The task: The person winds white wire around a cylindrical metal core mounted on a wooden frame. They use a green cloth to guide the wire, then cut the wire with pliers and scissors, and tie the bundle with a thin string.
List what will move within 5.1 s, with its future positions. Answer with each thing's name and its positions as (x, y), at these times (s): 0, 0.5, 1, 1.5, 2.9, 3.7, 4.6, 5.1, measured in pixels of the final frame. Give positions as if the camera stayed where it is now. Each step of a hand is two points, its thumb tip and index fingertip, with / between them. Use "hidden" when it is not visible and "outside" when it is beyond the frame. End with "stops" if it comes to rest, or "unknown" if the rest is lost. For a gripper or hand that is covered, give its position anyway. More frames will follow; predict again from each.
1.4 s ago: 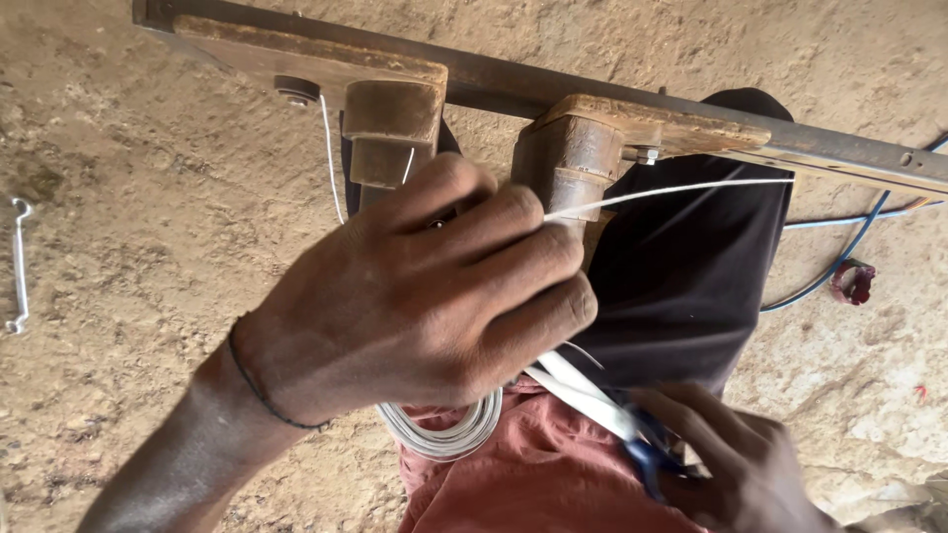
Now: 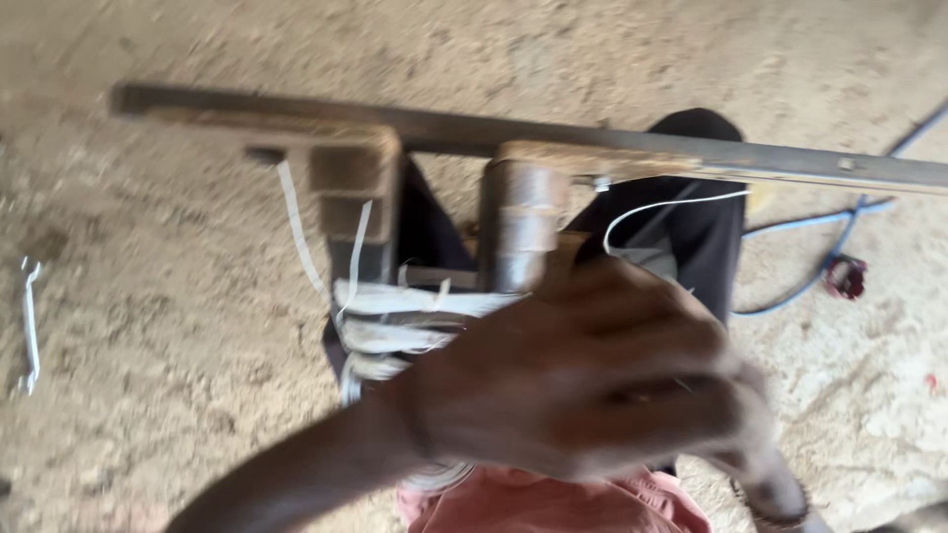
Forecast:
blue-handled scissors: hidden outside (743, 221) hidden (754, 185) stops
wood and metal winding frame with stepped cores: (452, 170) (452, 170) (452, 170) (452, 170) (379, 206) (434, 73) outside outside
three-section white wire winding: (415, 323) (415, 323) (415, 323) (415, 323) (641, 350) outside hidden hidden
cut piece of white string: (644, 209) outside stops
left hand: (729, 443)/(723, 431) (731, 521)/(764, 498) (632, 452)/(660, 422) (225, 224)/(124, 173) (215, 157)/outside (245, 18)/outside unknown
right hand: (664, 390)/(677, 362) (936, 426)/(939, 405) (752, 213)/(761, 218) (745, 277)/(733, 259) (597, 201)/(564, 193) (859, 334)/(835, 311) (737, 358)/(736, 320) (672, 361)/(682, 366)

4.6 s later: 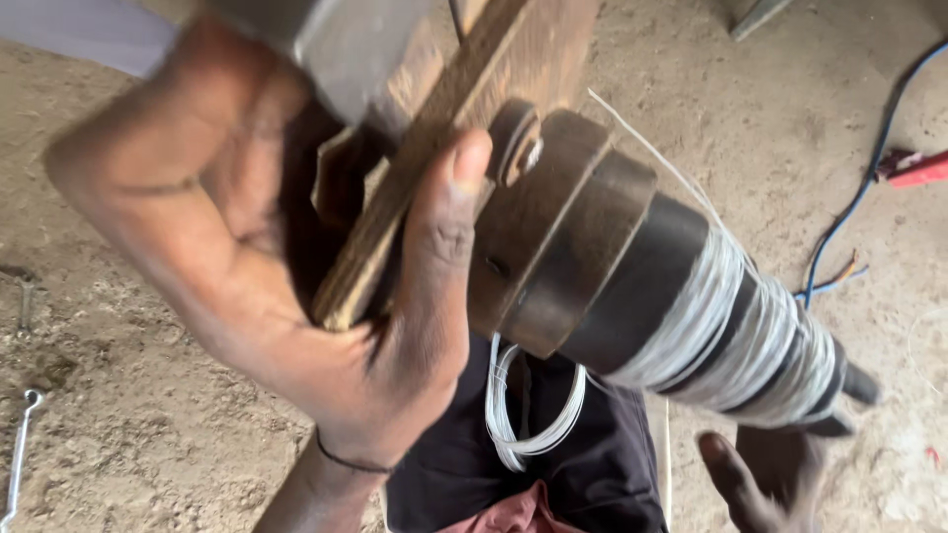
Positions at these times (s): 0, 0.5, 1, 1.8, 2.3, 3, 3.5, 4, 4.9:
wood and metal winding frame with stepped cores: (511, 185) (482, 189) (465, 201) (410, 219) (474, 281) (553, 239) stops
three-section white wire winding: (741, 338) (772, 426) (737, 431) (630, 453) outside (683, 439) (665, 452) (666, 464) (754, 476)
small white wire coil: (533, 407) (533, 407) (533, 407) (533, 407) (533, 407) (533, 407) (551, 426) (521, 449) (405, 514)
left hand: (435, 153)/(263, 107) (399, 153)/(214, 85) (378, 183)/(180, 101) (291, 245)/(242, 246) (360, 331)/(277, 267) (456, 393)/(430, 367) (527, 382)/(499, 359) (517, 437)/(478, 388) outside/(447, 516)
right hand: (712, 439)/(705, 403) (651, 445)/(654, 448) (616, 463)/(586, 445) (798, 434)/(777, 389) (757, 277)/(760, 264) (880, 382)/(847, 318) outside/(727, 311) outside/(744, 327) (797, 476)/(788, 432)

